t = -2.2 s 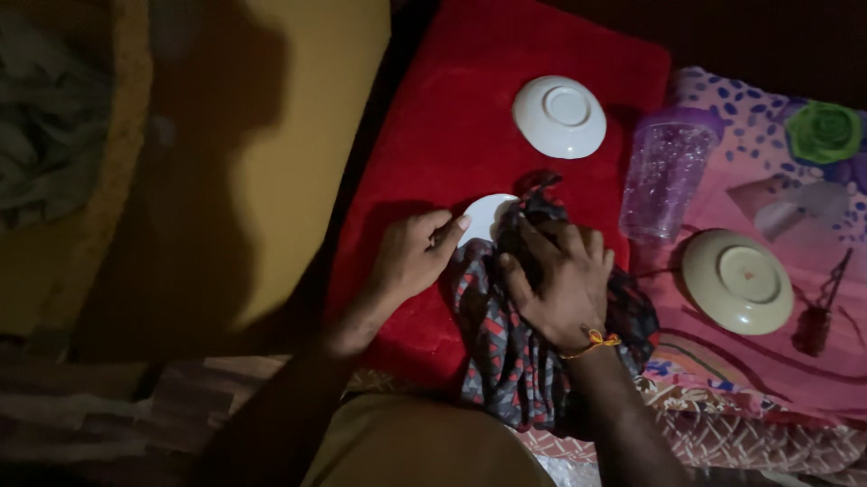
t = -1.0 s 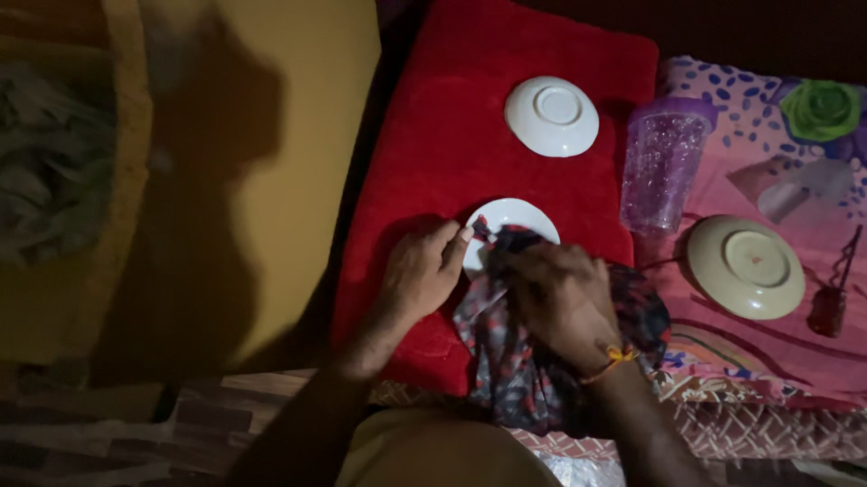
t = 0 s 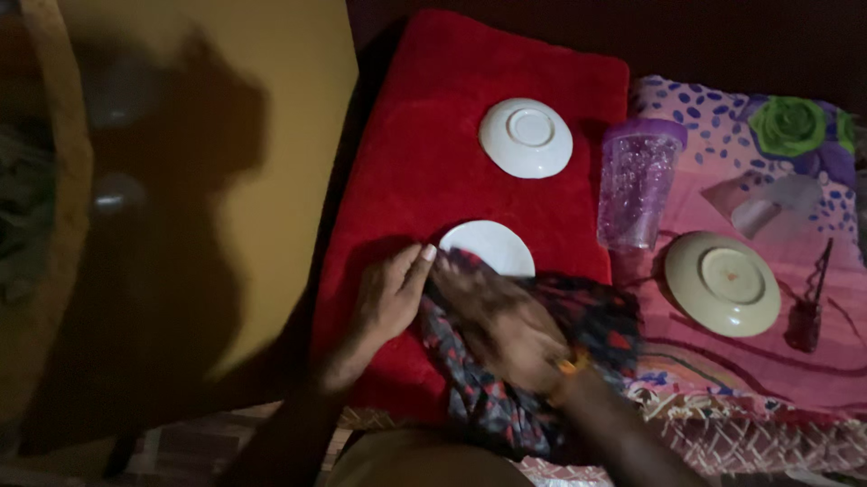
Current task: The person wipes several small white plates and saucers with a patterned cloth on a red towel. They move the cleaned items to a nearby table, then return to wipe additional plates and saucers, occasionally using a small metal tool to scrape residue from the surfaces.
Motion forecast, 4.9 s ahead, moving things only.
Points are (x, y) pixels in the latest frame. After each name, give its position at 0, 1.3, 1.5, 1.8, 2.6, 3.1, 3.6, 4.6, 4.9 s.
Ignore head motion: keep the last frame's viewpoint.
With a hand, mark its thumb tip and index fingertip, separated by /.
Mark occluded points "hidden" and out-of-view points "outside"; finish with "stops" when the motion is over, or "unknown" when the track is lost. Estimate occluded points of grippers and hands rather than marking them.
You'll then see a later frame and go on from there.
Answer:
small white saucer: (485, 260) (477, 256) (470, 257) (432, 201) (457, 92) (464, 88) stops
small white saucer: (526, 137) (526, 137) (526, 137) (526, 137) (526, 137) (526, 137) (535, 129) (548, 127) (555, 131)
dark cloth with red and grey pattern: (528, 349) (528, 353) (538, 366) (547, 371) (554, 365) (558, 366) (560, 370) (557, 367) (553, 365)
left hand: (430, 247)/(425, 261) (435, 254)/(427, 262) (426, 245)/(419, 250) (391, 207)/(401, 221) (431, 91)/(423, 98) (481, 167)/(477, 159) (508, 140)/(509, 148) (544, 127)/(542, 138) (553, 134)/(550, 134)
right hand: (475, 328)/(450, 278) (498, 320)/(483, 278) (511, 358)/(486, 329) (530, 344)/(512, 323) (533, 349)/(516, 323) (536, 350)/(519, 324) (540, 345)/(522, 323) stops

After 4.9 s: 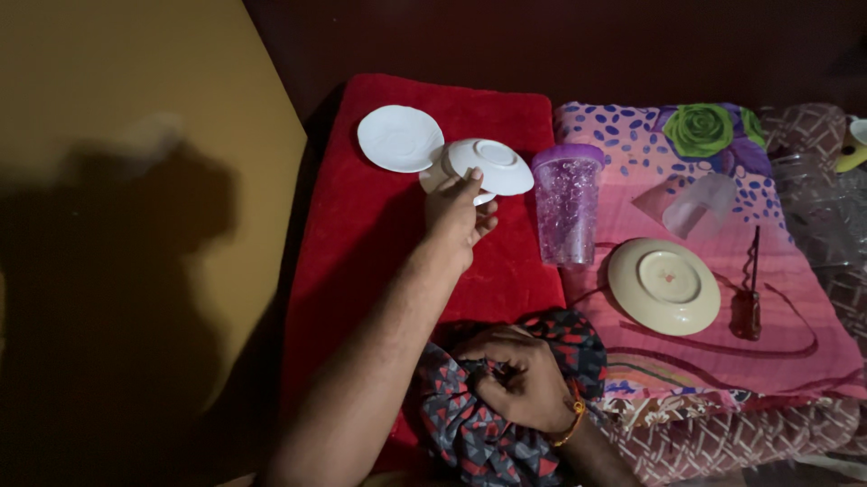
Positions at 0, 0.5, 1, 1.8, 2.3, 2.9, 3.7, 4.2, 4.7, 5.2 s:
small white saucer: (490, 166) (442, 256) (438, 284) (414, 296) (413, 297) (411, 299) (409, 296) (406, 292) (412, 296) (421, 304)
dark cloth with red and grey pattern: (504, 399) (504, 395) (507, 367) (477, 363) (440, 372) (456, 383) (443, 370) (460, 369) (491, 383) (486, 370)
left hand: (481, 172)/(482, 171) (408, 271)/(411, 269) (409, 312)/(372, 283) (399, 352)/(338, 246) (370, 344)/(323, 253) (388, 355)/(323, 253) (376, 344)/(333, 258) (322, 312)/(337, 252) (337, 294)/(361, 268) (397, 352)/(382, 284)
right hand: (485, 377)/(465, 354) (494, 376)/(472, 352) (507, 284)/(517, 251) (402, 295)/(392, 262) (361, 332)/(352, 310) (404, 320)/(423, 292) (345, 329)/(338, 297) (370, 387)/(346, 343) (435, 391)/(421, 365) (433, 265)/(420, 238)

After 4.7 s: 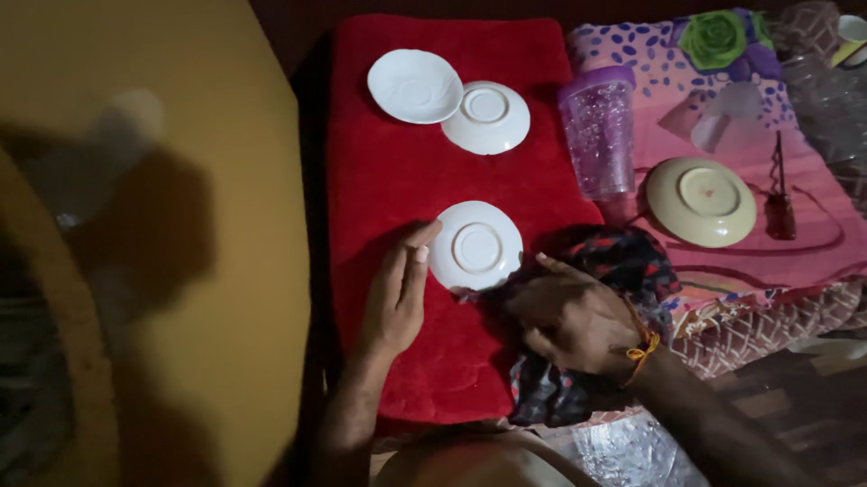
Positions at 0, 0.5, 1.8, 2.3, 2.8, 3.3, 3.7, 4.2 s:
small white saucer: (475, 246) (488, 254) (501, 246) (490, 248) (476, 248) (478, 256) (481, 250) (487, 217)
dark cloth with red and grey pattern: (585, 314) (590, 301) (628, 325) (599, 320) (582, 310) (590, 320) (595, 319) (587, 335)
left hand: (423, 251)/(434, 224) (478, 301)/(459, 236) (481, 300)/(477, 227) (410, 286)/(439, 243) (409, 262)/(398, 233) (423, 268)/(424, 250) (446, 275)/(436, 255) (438, 278)/(427, 248)
right hand: (528, 329)/(511, 308) (521, 209)/(506, 182) (524, 328)/(522, 313) (549, 228)/(542, 203) (442, 276)/(432, 244) (498, 348)/(479, 319) (526, 252)/(542, 235) (528, 250)/(527, 231)

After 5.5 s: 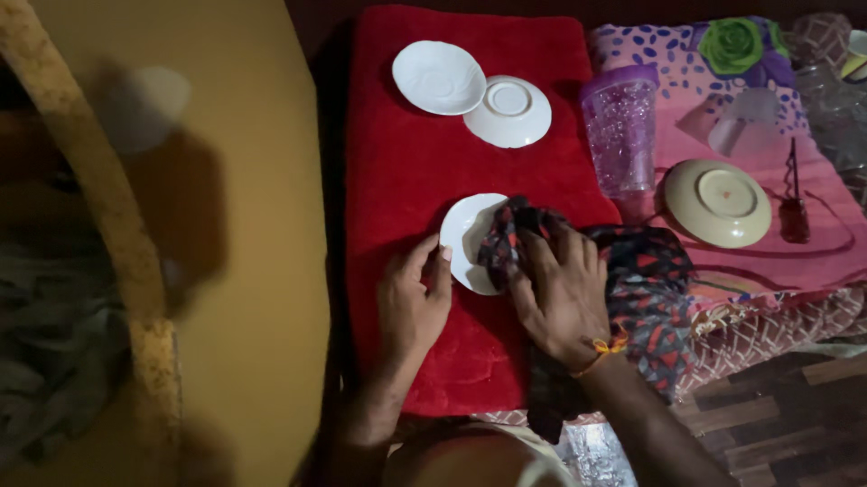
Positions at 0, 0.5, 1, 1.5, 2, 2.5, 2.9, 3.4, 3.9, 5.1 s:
small white saucer: (484, 243) (482, 245) (481, 236) (488, 246) (485, 245) (494, 246) (509, 237) (500, 233) (506, 235) (509, 236)
dark cloth with red and grey pattern: (593, 304) (588, 306) (577, 304) (590, 305) (575, 296) (593, 311) (587, 316) (583, 304) (588, 302) (581, 308)
left hand: (449, 252)/(437, 238) (447, 256)/(438, 233) (433, 253)/(436, 233) (446, 258)/(444, 235) (446, 261)/(442, 237) (481, 295)/(453, 227) (460, 297)/(460, 233) (457, 261)/(448, 237) (485, 283)/(464, 222) (479, 285)/(461, 230)
right hand: (513, 273)/(526, 230) (504, 242)/(502, 196) (479, 266)/(456, 238) (517, 278)/(502, 245) (492, 240)/(468, 212) (537, 267)/(523, 241) (502, 294)/(476, 263) (505, 247)/(473, 216) (545, 251)/(537, 215) (533, 282)/(517, 244)

